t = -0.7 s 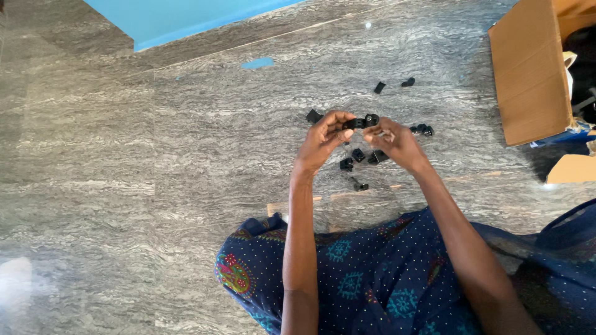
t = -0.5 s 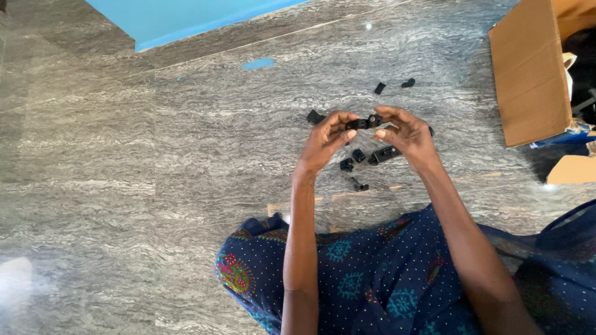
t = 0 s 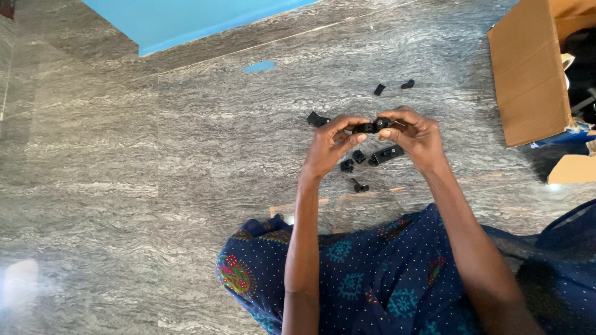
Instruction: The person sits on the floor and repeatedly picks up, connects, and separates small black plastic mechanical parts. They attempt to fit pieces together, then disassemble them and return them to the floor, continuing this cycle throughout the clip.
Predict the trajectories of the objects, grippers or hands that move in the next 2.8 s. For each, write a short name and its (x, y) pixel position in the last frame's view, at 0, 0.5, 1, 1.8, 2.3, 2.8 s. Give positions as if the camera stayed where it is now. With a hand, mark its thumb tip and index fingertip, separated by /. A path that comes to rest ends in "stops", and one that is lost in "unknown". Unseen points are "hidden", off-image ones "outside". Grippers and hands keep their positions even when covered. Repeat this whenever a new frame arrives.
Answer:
black plastic jointed mount piece: (373, 126) (377, 125) (377, 126) (334, 131) (359, 141) (343, 155)
left hand: (366, 138)/(367, 122) (367, 138)/(369, 122) (368, 137)/(369, 120) (334, 133)/(334, 121) (360, 144)/(360, 132) (345, 154)/(346, 145)
right hand: (382, 133)/(381, 117) (386, 131)/(385, 116) (385, 132)/(384, 116) (309, 328)/(312, 325) (345, 333)/(345, 330) (337, 222)/(333, 224)

